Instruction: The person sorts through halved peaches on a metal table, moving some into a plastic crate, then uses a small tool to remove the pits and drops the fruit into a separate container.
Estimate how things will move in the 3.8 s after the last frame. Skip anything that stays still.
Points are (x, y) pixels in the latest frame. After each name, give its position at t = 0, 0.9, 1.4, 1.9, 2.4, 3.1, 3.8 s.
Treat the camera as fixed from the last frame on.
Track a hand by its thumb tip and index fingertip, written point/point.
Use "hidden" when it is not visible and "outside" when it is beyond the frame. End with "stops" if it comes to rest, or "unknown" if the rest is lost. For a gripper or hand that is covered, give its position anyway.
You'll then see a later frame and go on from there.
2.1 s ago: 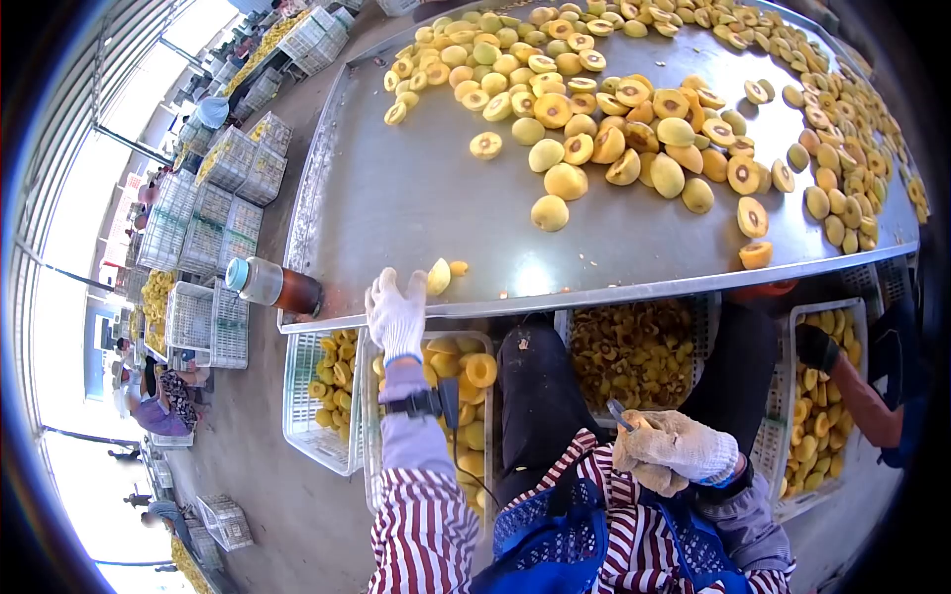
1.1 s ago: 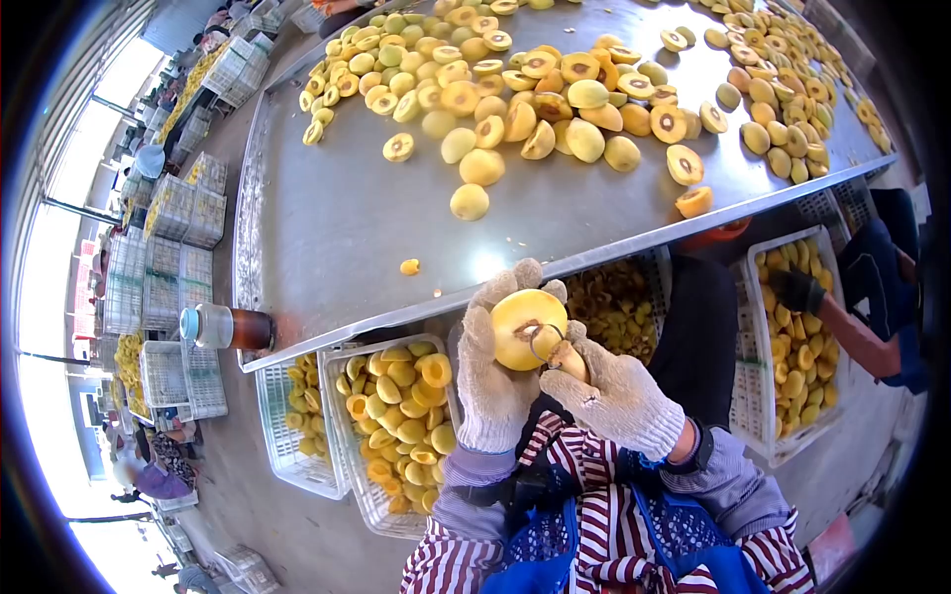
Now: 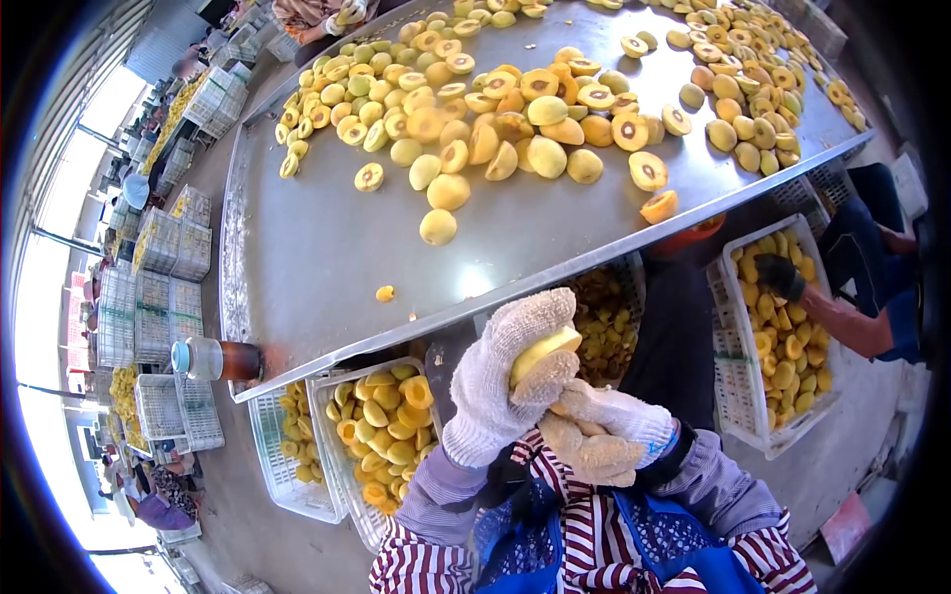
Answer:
wooden-handled pitting tool: (559, 407) (553, 420) (540, 394) (514, 339) hidden hidden hidden
left hand: (571, 360)/(558, 306) (473, 320)/(529, 292) (399, 434)/(372, 424) (388, 422)/(375, 413) (418, 515)/(400, 507) (395, 500)/(394, 503) (362, 467)/(361, 465)
right hand: (562, 384)/(551, 434) (573, 427)/(582, 459) (559, 389)/(558, 438) (521, 341)/(528, 366) (500, 246)/(526, 274) (485, 249)/(513, 270) (482, 249)/(512, 271)

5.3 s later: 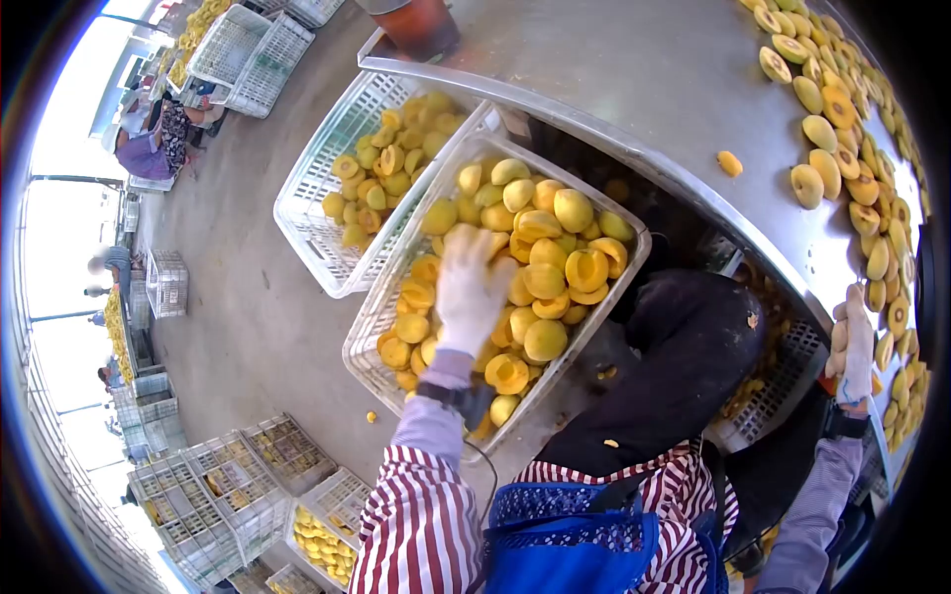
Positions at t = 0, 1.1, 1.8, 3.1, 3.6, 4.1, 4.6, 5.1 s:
wooden-handled pitting tool: hidden hidden hidden (859, 435) (860, 444) (858, 446) (856, 445) (882, 462)
orange peach half: (870, 382) (870, 382) (870, 382) (870, 382) (870, 382) (888, 399) (883, 356) (877, 474)
left hand: (506, 267)/(490, 233) (570, 311)/(548, 272) (564, 331)/(562, 302) unknown
right hand: (857, 286)/(844, 320) (852, 286)/(844, 317) (853, 326)/(846, 352) (858, 440)/(848, 438) (858, 453)/(849, 446) (856, 455)/(847, 442) (853, 456)/(844, 442) (878, 470)/(871, 461)

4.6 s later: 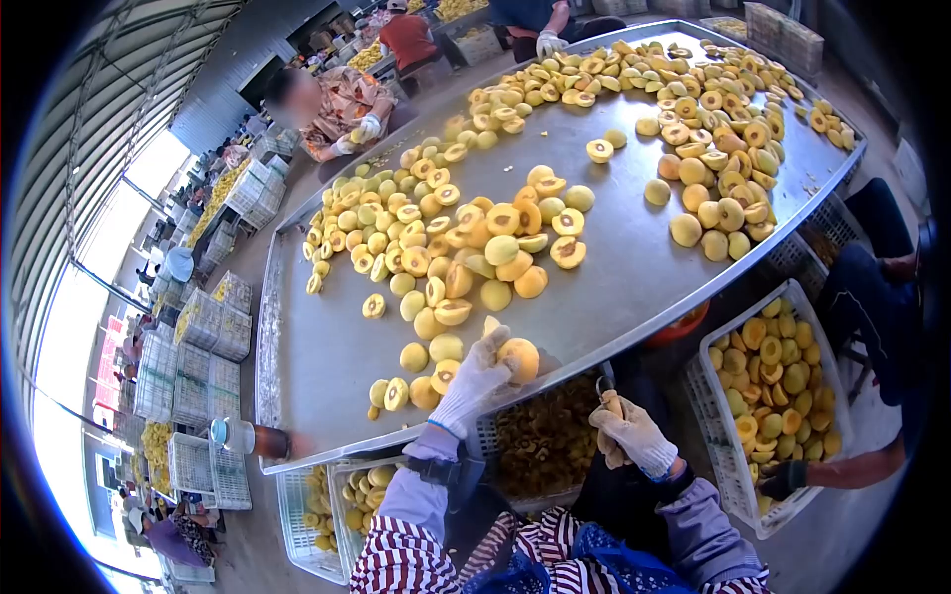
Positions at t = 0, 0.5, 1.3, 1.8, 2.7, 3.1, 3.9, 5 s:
wooden-handled pitting tool: (608, 396) (579, 404) (484, 477) (478, 493) (474, 514) (438, 502) (446, 493) (455, 465)
orange peach half: (517, 359) (549, 434) (459, 456) (459, 468) (403, 474) (408, 479) hidden hidden
yellow-green peach half: (397, 394) (397, 394) (397, 394) (397, 394) (397, 394) (397, 394) (397, 394) (424, 453)
left hand: (516, 363)/(508, 337) (543, 454)/(517, 409) (405, 450)/(432, 423) (416, 468)/(432, 439) (356, 452)/(395, 445) (357, 459)/(399, 448) (381, 459)/(367, 448) (389, 438)/(428, 420)
right hand: (595, 416)/(595, 411) (574, 417)/(560, 424) (472, 501)/(485, 476) (453, 514)/(468, 499) (484, 535)/(480, 548) (427, 524)/(440, 522) (443, 517)/(458, 530) (436, 486)/(457, 477)

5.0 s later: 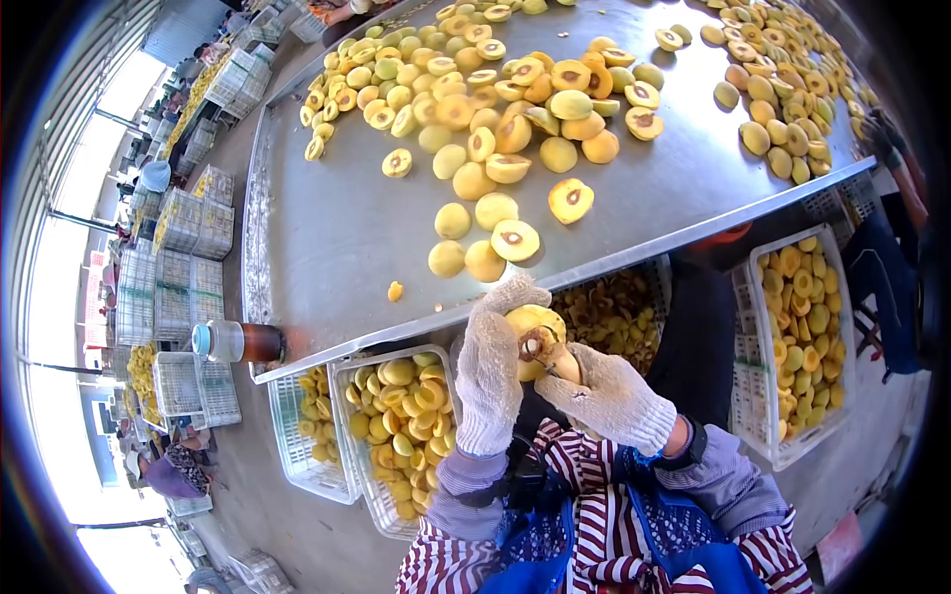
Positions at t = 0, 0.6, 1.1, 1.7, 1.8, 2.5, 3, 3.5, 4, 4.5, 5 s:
wooden-handled pitting tool: (556, 356) (587, 370) (585, 375) (608, 373) (616, 375) (599, 393) (602, 388) (574, 375) (580, 346) (579, 361) (594, 397)
yellow-green peach half: (533, 339) (550, 341) (563, 343) (606, 329) (614, 327) (624, 358) (456, 373) hidden hidden hidden hidden
yellow peach half: (446, 258) (446, 258) (446, 258) (446, 258) (446, 258) (446, 258) (446, 258) (453, 253) (545, 310) (562, 341) (605, 366)
left hand: (488, 317)/(528, 290) (583, 320)/(579, 292) (558, 342)/(550, 304) (613, 327)/(605, 288) (616, 331)/(609, 288) (610, 349)/(622, 319) (427, 344)/(440, 332) (464, 253)/(447, 232) (517, 296)/(540, 263) (508, 319)/(544, 289) (594, 342)/(608, 328)
right hand: (538, 387)/(550, 373) (567, 404)/(561, 413) (566, 401)/(568, 417) (590, 403)/(603, 436) (594, 398)/(611, 427) (597, 406)/(605, 451) (612, 416)/(623, 439) (565, 409)/(580, 426) (558, 372)/(559, 376) (560, 392)/(559, 384) (577, 427)/(578, 447)

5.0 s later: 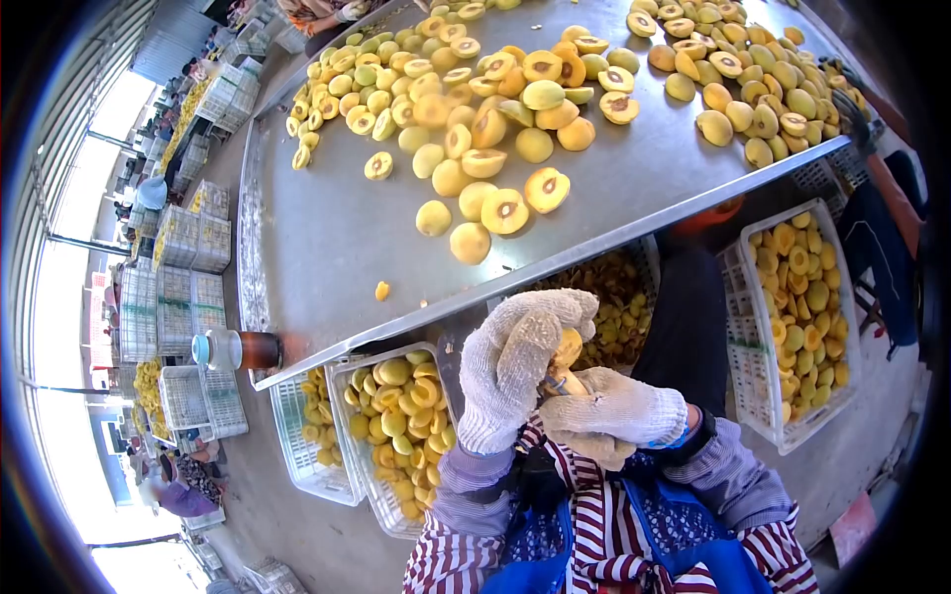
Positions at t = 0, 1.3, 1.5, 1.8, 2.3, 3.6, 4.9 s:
wooden-handled pitting tool: (565, 382) (560, 350) (561, 344) (565, 346) (570, 365) (604, 352) (606, 373)
golden peach half: (470, 242) (490, 246) (514, 293) (537, 317) (561, 339) (587, 309) (627, 336)
left hand: (546, 322)/(571, 310) (474, 244)/(485, 221) (491, 271)/(511, 255) (492, 286)/(535, 272) (537, 296)/(568, 295) (593, 307)/(582, 268) (608, 328)/(633, 298)
right hand: (546, 413)/(553, 434) (549, 377)/(560, 385) (547, 368)/(556, 357) (546, 374)/(559, 355) (548, 397)/(549, 394) (580, 378)/(586, 401) (602, 379)/(608, 422)

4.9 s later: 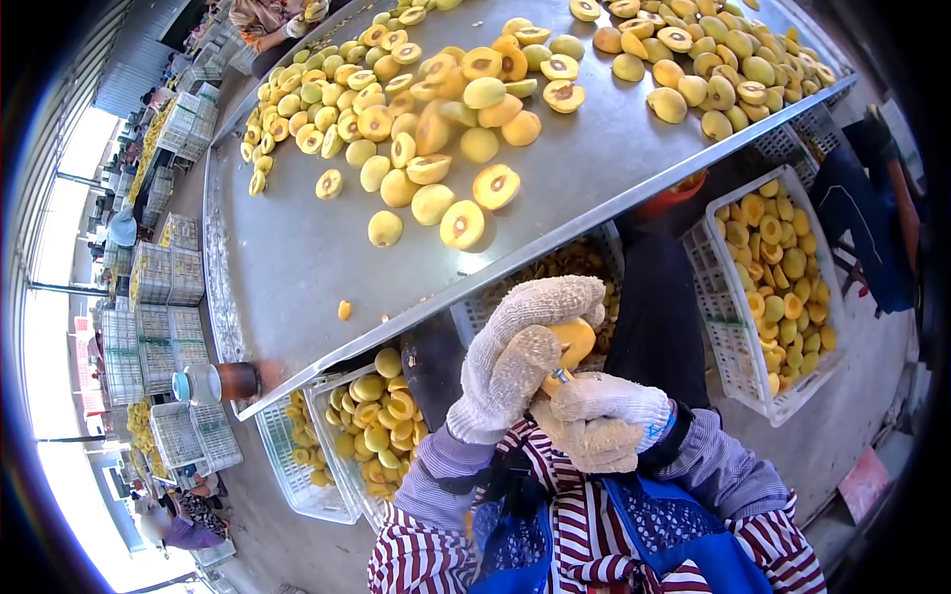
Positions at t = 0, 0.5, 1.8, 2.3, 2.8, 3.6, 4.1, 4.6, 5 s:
wooden-handled pitting tool: (557, 380) (538, 425) (538, 327) (576, 297) (538, 351) (559, 366) (558, 377) (538, 422) (539, 366)
golden peach half: (569, 343) (510, 349) hidden hidden hidden hidden hidden hidden hidden
yellow peach half with red center: (462, 224) (462, 224) (520, 295) (519, 333) (509, 335) (545, 326) (569, 347) (533, 342) hidden
left hand: (546, 337)/(578, 299) (450, 317)/(508, 291) (475, 272)/(500, 250) (532, 332)/(499, 281) (470, 325)/(484, 289) (533, 338)/(542, 300) (510, 314)/(581, 294) (470, 295)/(546, 289) (365, 380)/(347, 369)
right hand: (553, 387)/(565, 430) (534, 455)/(536, 467) (521, 354)/(527, 351) (548, 336)/(543, 327) (521, 384)/(525, 361) (536, 403)/(554, 418) (557, 404)/(573, 436) (554, 432)/(563, 462) (537, 403)/(559, 416)

